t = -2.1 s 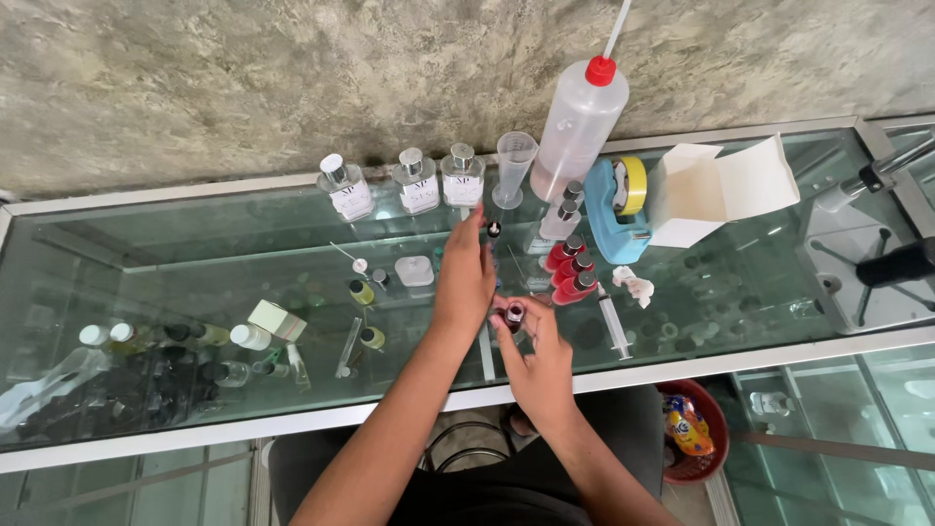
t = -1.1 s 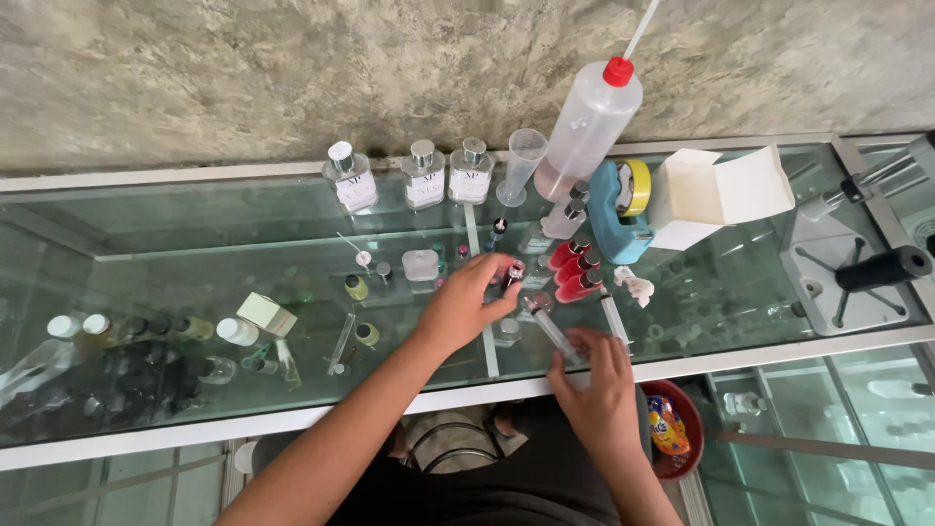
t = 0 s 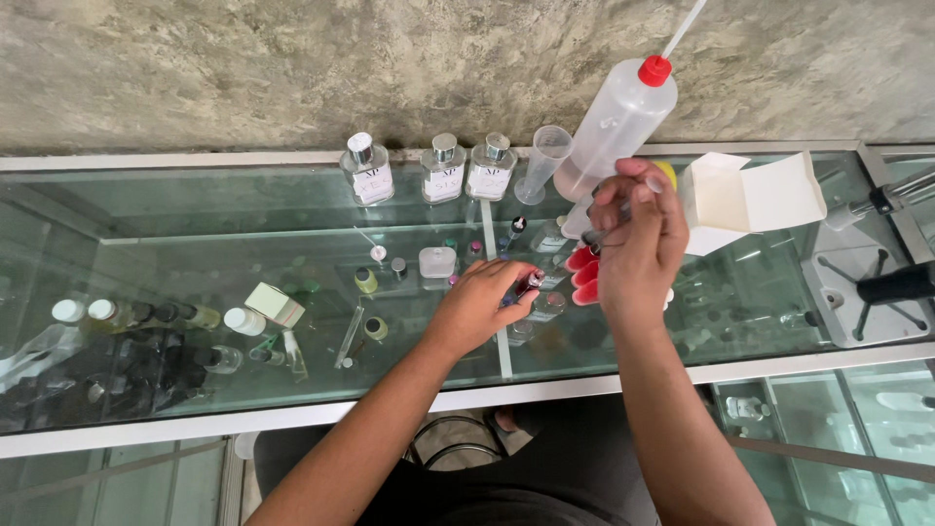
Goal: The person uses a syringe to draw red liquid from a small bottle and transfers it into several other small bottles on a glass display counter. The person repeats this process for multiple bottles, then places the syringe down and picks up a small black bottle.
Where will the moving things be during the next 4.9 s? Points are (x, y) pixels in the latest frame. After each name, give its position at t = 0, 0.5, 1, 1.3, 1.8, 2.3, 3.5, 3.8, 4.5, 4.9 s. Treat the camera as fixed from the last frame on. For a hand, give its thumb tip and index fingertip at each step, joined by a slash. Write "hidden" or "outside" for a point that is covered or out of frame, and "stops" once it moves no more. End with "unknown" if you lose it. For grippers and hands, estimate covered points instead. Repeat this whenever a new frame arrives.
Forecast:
clear plastic syringe with needle: (619, 215) (607, 216) (694, 243) (706, 263) (593, 208) (524, 174) (489, 185) (487, 189) (653, 206) (684, 234)
left hand: (536, 295)/(537, 275) (536, 295)/(535, 275) (537, 292)/(533, 274) (538, 298)/(533, 264) (447, 309)/(441, 294) (444, 275)/(427, 235) (439, 278)/(432, 248) (438, 279)/(430, 247) (448, 313)/(437, 288) (550, 304)/(522, 266)
right hand: (647, 186)/(623, 161) (626, 191)/(602, 175) (766, 226)/(749, 212) (772, 254)/(754, 230) (646, 186)/(616, 168) (576, 136)/(532, 161) (511, 166)/(487, 174) (501, 161)/(482, 161) (709, 194)/(677, 187) (728, 217)/(701, 217)

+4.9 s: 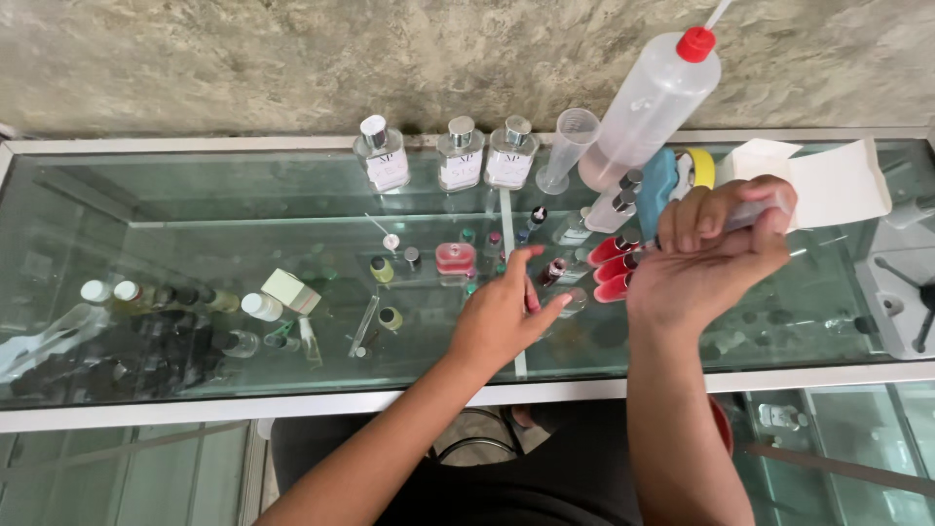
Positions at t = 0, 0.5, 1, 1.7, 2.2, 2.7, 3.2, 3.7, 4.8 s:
clear plastic syringe with needle: (719, 225) (671, 199) (652, 209) (528, 156) (516, 161) (467, 192) (502, 182) (518, 168) (523, 191)
small square clear glass bottle: (456, 259) (456, 259) (456, 259) (456, 259) (453, 259) (460, 270) (477, 271) (485, 273) (487, 279)
left hand: (567, 299)/(539, 258) (566, 294)/(554, 281) (563, 294)/(555, 276) (481, 328)/(461, 329) (449, 275)/(445, 234) (457, 281)/(449, 259) (475, 267)/(480, 255) (483, 275)/(487, 253) (483, 275)/(485, 259)
right hand: (772, 207)/(740, 206) (712, 182)/(688, 173) (694, 189)/(667, 188) (555, 117)/(535, 124) (542, 130)/(521, 135) (480, 163)/(456, 173) (519, 144)/(504, 151) (539, 143)/(519, 141) (587, 138)/(528, 166)

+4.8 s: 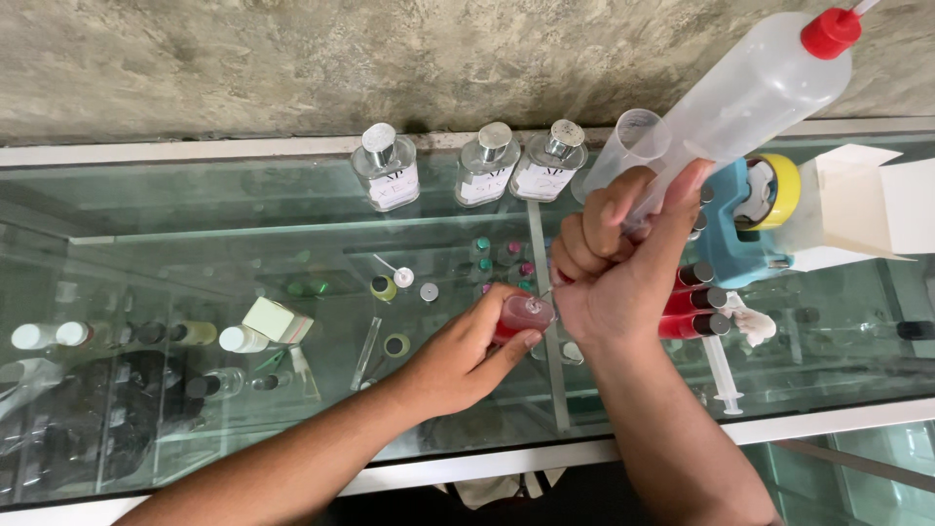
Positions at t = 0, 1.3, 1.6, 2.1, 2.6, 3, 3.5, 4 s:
small square clear glass bottle: (523, 317) (511, 351) (510, 352) (509, 352) (515, 347) stops
left hand: (532, 332)/(531, 309) (526, 374)/(513, 345) (525, 379)/(512, 350) (524, 374)/(512, 345) (526, 372)/(514, 335) (528, 369)/(514, 335) stops
right hand: (709, 178)/(613, 210) (653, 157)/(603, 194) (671, 151)/(613, 211) (711, 150)/(631, 234) (711, 175)/(663, 238) (699, 193)/(675, 230) (665, 206)/(671, 197) (642, 213)/(646, 199)

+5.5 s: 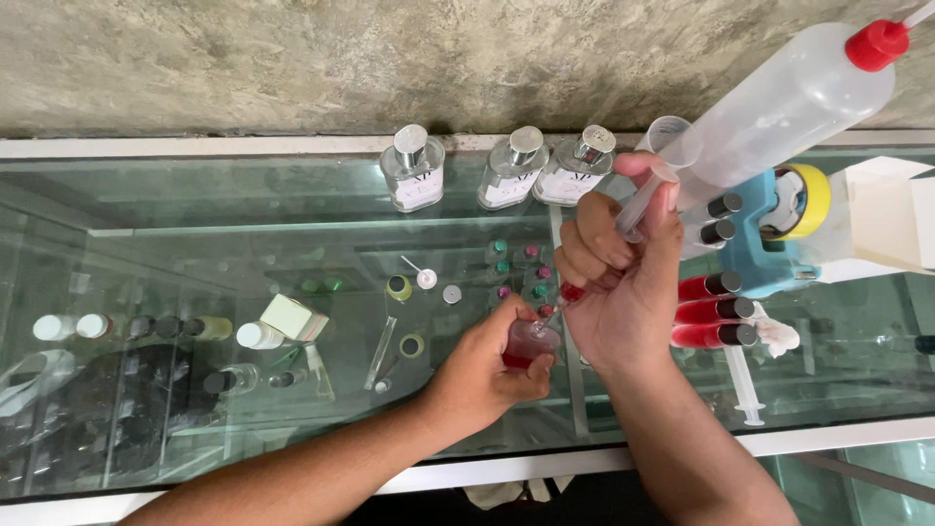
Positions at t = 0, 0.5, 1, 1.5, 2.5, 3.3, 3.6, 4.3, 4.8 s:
clear plastic syringe with needle: (609, 248) (611, 238) (609, 240) (608, 240) (614, 248) (633, 264) (633, 266) (565, 238) (599, 227)
left hand: (545, 365)/(534, 341) (544, 361)/(528, 340) (540, 363)/(544, 329) stops
right hand: (670, 196)/(617, 174) (666, 188)/(614, 192) (668, 186)/(616, 194) (694, 191)/(617, 195) (691, 201)/(638, 239) (691, 220)/(665, 242) (678, 228)/(661, 232) (606, 196)/(562, 183) (642, 178)/(609, 186)

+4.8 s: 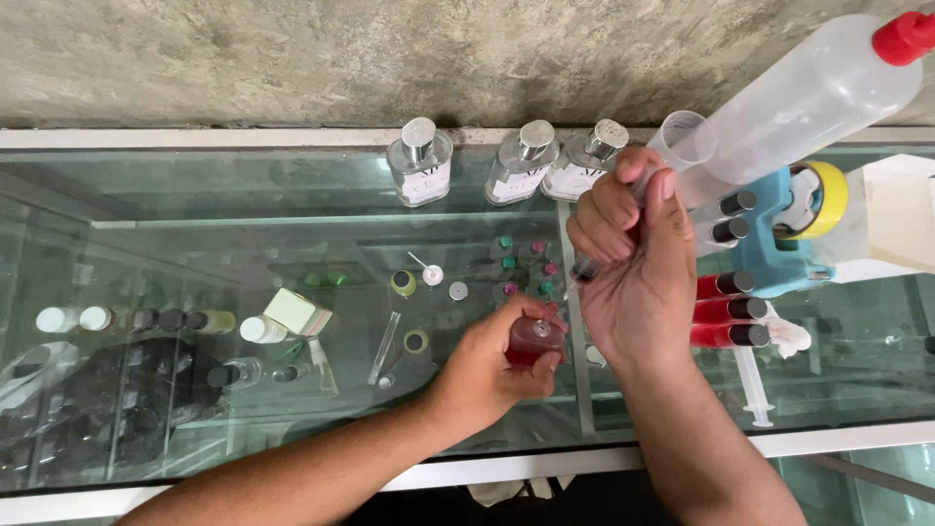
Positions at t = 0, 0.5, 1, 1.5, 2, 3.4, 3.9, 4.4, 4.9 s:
clear plastic syringe with needle: (617, 225) (628, 234) (615, 230) (614, 235) (623, 232) (641, 242) (650, 240) (642, 238) (648, 245)
left hand: (553, 360)/(556, 332) (556, 365)/(558, 336) (553, 365)/(560, 339) (563, 366)/(562, 345) stops
right hand: (663, 175)/(627, 183) (692, 174)/(643, 181) (674, 173)/(636, 138) (649, 178)/(614, 173) (667, 171)/(632, 167) (711, 174)/(678, 178) (731, 178)/(691, 171) (718, 181)/(700, 180) (736, 168)/(716, 168)

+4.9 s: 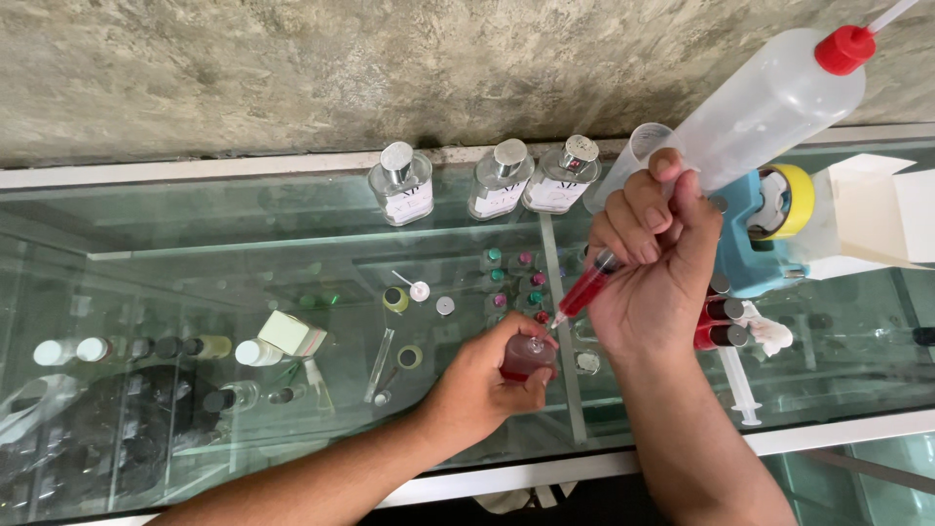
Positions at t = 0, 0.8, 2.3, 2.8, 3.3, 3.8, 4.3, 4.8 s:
clear plastic syringe with needle: (614, 254) (635, 263) (588, 287) (589, 287) (588, 291) (588, 289) (592, 287) (625, 264)
small square clear glass bottle: (527, 357) (531, 361) (516, 379) (519, 381) (521, 380) (521, 379) (521, 379) (541, 357)
left hand: (543, 377)/(549, 353) (549, 380)/(552, 357) (546, 396)/(532, 386) (549, 397)/(532, 390) (551, 397)/(533, 392) (550, 397)/(533, 390) (551, 398)/(533, 391) (577, 371)/(547, 362)
right hand: (688, 179)/(670, 179) (734, 179)/(691, 198) (594, 234)/(618, 154) (597, 236)/(618, 157) (598, 242)/(618, 163) (601, 247)/(620, 160) (608, 243)/(624, 164) (648, 217)/(676, 149)

